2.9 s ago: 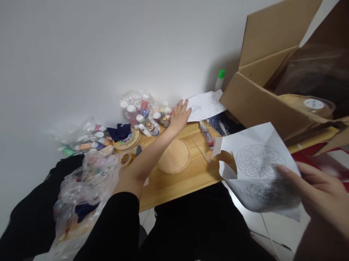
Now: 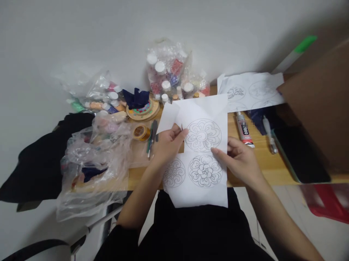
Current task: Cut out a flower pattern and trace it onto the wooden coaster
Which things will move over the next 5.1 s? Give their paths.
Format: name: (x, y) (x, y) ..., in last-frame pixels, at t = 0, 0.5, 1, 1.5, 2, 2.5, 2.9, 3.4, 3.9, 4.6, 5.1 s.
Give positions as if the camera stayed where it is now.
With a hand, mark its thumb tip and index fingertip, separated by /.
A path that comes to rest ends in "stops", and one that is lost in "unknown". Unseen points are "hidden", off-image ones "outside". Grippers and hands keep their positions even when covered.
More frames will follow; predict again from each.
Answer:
white sheet with flower patterns: (198, 152) (206, 159) (214, 155) (212, 159) (210, 156) (209, 159) (206, 156) (203, 159) (205, 161) (207, 159) (205, 157)
left hand: (188, 130)/(185, 137) (205, 128)/(190, 145) (220, 121)/(203, 135) (218, 117)/(199, 131) (217, 116)/(204, 131) (218, 115)/(217, 114) (210, 113)/(206, 127) (222, 122)/(213, 113) (222, 123)/(214, 122) (221, 119)/(214, 122) (221, 120)/(211, 120)
right hand: (211, 150)/(211, 144) (220, 117)/(206, 84) (210, 116)/(212, 112) (209, 106)/(210, 105) (218, 108)/(224, 109) (220, 114)/(220, 115) (211, 109)/(219, 110) (209, 111)/(216, 110) (208, 111)/(214, 101) (217, 113)/(227, 112) (221, 109)/(236, 109)

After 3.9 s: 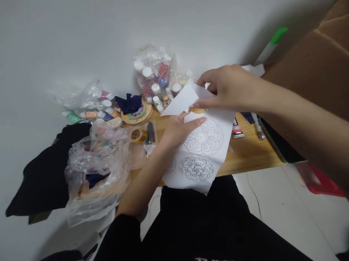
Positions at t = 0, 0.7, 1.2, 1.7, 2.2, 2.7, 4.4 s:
white sheet with flower patterns: (197, 154) (199, 152) (198, 150) (198, 148) (197, 150) (197, 148) (187, 151)
blank white paper scrap: hidden hidden hidden hidden (207, 96) (225, 97) hidden
left hand: (208, 118)/(202, 118) (207, 114)/(202, 117) (207, 115)/(199, 116) (207, 116)/(198, 114) (207, 116)/(198, 115) (205, 116)/(194, 114) (183, 115)/(177, 114)
right hand: (194, 108)/(200, 98) (203, 109)/(212, 107) (206, 105)/(220, 103) (208, 103)/(221, 103) (208, 104)/(222, 102) (220, 99)/(226, 101) (253, 76)/(257, 69)

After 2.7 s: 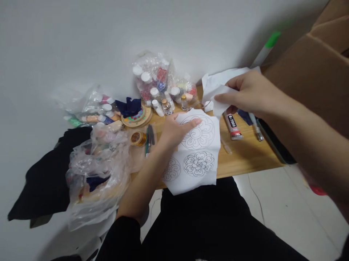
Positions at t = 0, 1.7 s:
white sheet with flower patterns: (195, 151) (186, 153)
left hand: (202, 119)/(192, 117) (180, 118)/(175, 118)
right hand: (216, 102)/(222, 104) (249, 79)/(253, 72)

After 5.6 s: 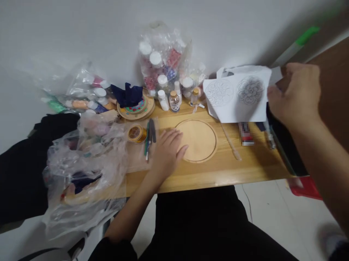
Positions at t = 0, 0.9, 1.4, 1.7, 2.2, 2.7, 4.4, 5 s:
round wooden coaster: (197, 141) (197, 141) (196, 142) (196, 127) (200, 141) (195, 146) (203, 138) (206, 136)
left hand: (186, 145)/(185, 135) (174, 139)/(174, 130) (174, 142)/(174, 141) (175, 138)/(170, 121) (169, 145)/(171, 135) (178, 147)/(175, 151) (189, 138)/(186, 140) (180, 138)/(182, 137)

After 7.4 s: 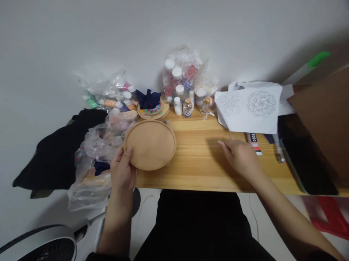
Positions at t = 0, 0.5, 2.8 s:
round wooden coaster: (150, 145) (151, 141) (183, 155)
left hand: (134, 146)/(131, 144) (134, 143)/(132, 140) (29, 141)/(31, 150)
right hand: (218, 143)/(222, 150) (218, 143)/(217, 142) (121, 135)/(124, 139)

